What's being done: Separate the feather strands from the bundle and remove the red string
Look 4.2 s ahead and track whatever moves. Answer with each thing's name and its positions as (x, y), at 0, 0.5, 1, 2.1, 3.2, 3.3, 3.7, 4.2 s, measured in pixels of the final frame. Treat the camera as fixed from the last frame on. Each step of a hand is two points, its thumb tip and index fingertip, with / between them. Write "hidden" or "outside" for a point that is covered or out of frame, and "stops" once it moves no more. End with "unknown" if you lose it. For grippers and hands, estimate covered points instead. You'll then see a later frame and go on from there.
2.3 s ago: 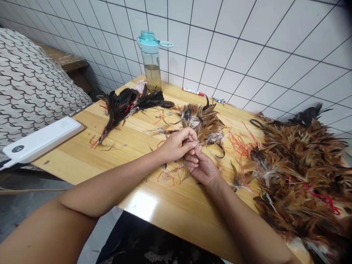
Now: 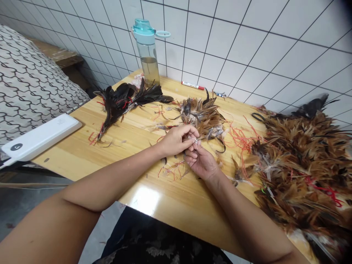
small brown feather bundle: (197, 142) (196, 141) (195, 140) (194, 143) (196, 143) (198, 147) (194, 140) (192, 129)
left hand: (194, 140)/(197, 137) (194, 137)/(197, 140) (190, 135)/(192, 139) (191, 140)/(190, 142) (190, 143)/(188, 146) (194, 143)/(190, 149) (201, 157)/(198, 155) (197, 142)/(197, 136)

